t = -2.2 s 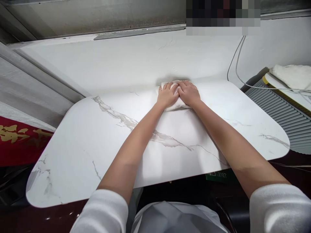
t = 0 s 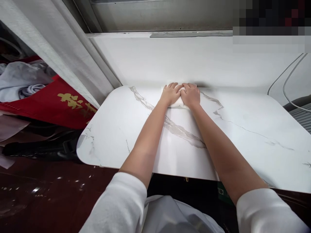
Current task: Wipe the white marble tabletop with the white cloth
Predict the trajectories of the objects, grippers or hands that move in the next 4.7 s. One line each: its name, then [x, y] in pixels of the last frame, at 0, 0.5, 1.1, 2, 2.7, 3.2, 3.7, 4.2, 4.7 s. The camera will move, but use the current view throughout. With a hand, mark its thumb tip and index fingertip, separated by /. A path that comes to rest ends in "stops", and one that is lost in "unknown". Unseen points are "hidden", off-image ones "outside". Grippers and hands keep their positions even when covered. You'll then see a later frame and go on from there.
white folded cloth: [179, 96] [174, 127] [153, 146] [150, 95] [137, 125] [110, 144] [125, 103] [133, 94] [137, 101]
left hand: [180, 90]/[182, 85] [174, 124]/[177, 113] [152, 138]/[156, 127] [149, 88]/[153, 84] [135, 121]/[139, 112] [107, 136]/[114, 126] [124, 97]/[128, 93] [132, 88]/[135, 85] [135, 97]/[138, 92]
right hand: [184, 90]/[181, 85] [179, 122]/[177, 111] [155, 143]/[150, 127] [153, 89]/[153, 84] [137, 122]/[139, 109] [107, 142]/[111, 123] [126, 100]/[127, 91] [134, 90]/[135, 83] [138, 98]/[138, 90]

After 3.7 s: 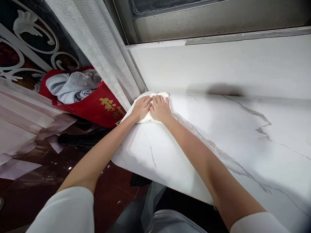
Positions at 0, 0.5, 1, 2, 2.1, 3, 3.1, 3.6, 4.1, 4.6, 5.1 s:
white folded cloth: [150, 108] [158, 100] [162, 108] [174, 144] [176, 132] [193, 105] [193, 107] [211, 148] [223, 167] [218, 108] [224, 111]
left hand: [150, 103]/[154, 99] [158, 94]/[161, 91] [161, 103]/[164, 98] [173, 136]/[178, 125] [175, 124]/[179, 115] [192, 97]/[194, 92] [193, 101]/[193, 94] [211, 139]/[212, 127] [226, 160]/[232, 141] [219, 103]/[222, 95] [223, 105]/[223, 97]
right hand: [152, 106]/[154, 96] [160, 96]/[161, 89] [164, 105]/[164, 97] [180, 137]/[177, 122] [181, 124]/[178, 112] [198, 98]/[194, 90] [199, 100]/[194, 92] [218, 139]/[212, 124] [231, 159]/[223, 139] [227, 102]/[221, 96] [230, 106]/[223, 98]

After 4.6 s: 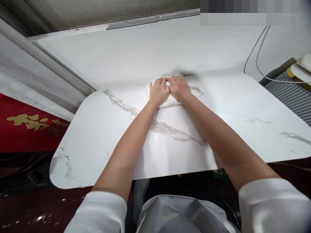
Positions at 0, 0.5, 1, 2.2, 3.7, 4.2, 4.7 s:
white folded cloth: [168, 92] [172, 93] [196, 133] [201, 89] [266, 157] [262, 118] [243, 90]
left hand: [165, 87]/[167, 79] [168, 87]/[168, 80] [200, 126]/[196, 113] [203, 81]/[204, 75] [276, 154]/[266, 131] [268, 111]/[264, 99] [245, 86]/[245, 78]
right hand: [171, 84]/[167, 80] [174, 87]/[169, 81] [203, 127]/[197, 115] [207, 79]/[201, 77] [271, 144]/[261, 131] [266, 108]/[257, 100] [248, 82]/[241, 78]

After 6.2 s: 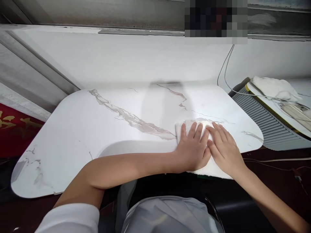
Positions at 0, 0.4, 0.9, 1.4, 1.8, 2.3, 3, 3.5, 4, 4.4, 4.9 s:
white folded cloth: [204, 148] [202, 133] [190, 98] [185, 92] [185, 102] [185, 144] [164, 114] [159, 97] [160, 97] [161, 124] [158, 142]
left hand: [209, 148]/[208, 130] [202, 128]/[204, 116] [191, 93]/[193, 88] [186, 86]/[189, 82] [185, 98]/[187, 91] [185, 141]/[187, 126] [164, 107]/[167, 99] [158, 91]/[160, 86] [158, 94]/[160, 88] [160, 120]/[160, 109] [156, 139]/[158, 124]
right hand: [209, 140]/[204, 127] [203, 123]/[200, 115] [193, 92]/[190, 89] [189, 84]/[185, 82] [189, 96]/[186, 92] [187, 135]/[185, 123] [167, 103]/[164, 99] [160, 90]/[158, 86] [161, 92]/[158, 88] [161, 117]/[159, 107] [159, 133]/[156, 121]

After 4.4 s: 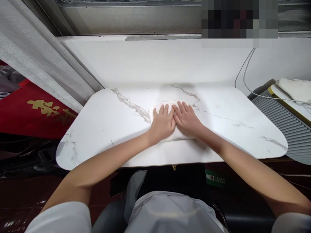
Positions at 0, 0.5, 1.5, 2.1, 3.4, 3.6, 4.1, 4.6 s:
white folded cloth: [173, 122] [170, 138] [156, 94] [154, 112] [125, 100] [123, 97] [123, 96] [120, 121]
left hand: [173, 118]/[173, 108] [169, 135]/[171, 122] [154, 85]/[156, 84] [152, 105]/[153, 99] [122, 94]/[125, 90] [120, 92]/[123, 88] [120, 90]/[122, 87] [115, 115]/[117, 107]
right hand: [174, 115]/[172, 106] [171, 130]/[169, 119] [157, 86]/[156, 84] [156, 107]/[155, 99] [124, 96]/[124, 89] [123, 94]/[122, 87] [123, 92]/[122, 86] [120, 119]/[118, 108]

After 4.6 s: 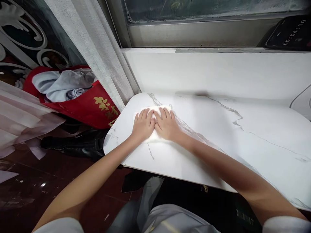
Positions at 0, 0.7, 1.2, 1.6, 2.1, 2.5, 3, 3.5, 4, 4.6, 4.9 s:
white folded cloth: [155, 124] [133, 139] [143, 110] [161, 103] [164, 109] [173, 145] [180, 135] [191, 106] [193, 108] [209, 150] [218, 162]
left hand: [153, 118]/[154, 111] [132, 131]/[135, 123] [141, 104]/[143, 100] [159, 96]/[160, 92] [164, 104]/[164, 99] [172, 137]/[171, 126] [181, 128]/[180, 119] [192, 99]/[191, 95] [195, 104]/[193, 97] [214, 147]/[210, 132] [224, 158]/[222, 142]
right hand: [156, 122]/[155, 112] [133, 135]/[132, 124] [145, 105]/[142, 101] [163, 97]/[160, 94] [167, 106]/[164, 100] [176, 141]/[172, 128] [186, 131]/[180, 121] [197, 100]/[191, 96] [200, 103]/[193, 99] [216, 145]/[208, 132] [227, 156]/[217, 140]

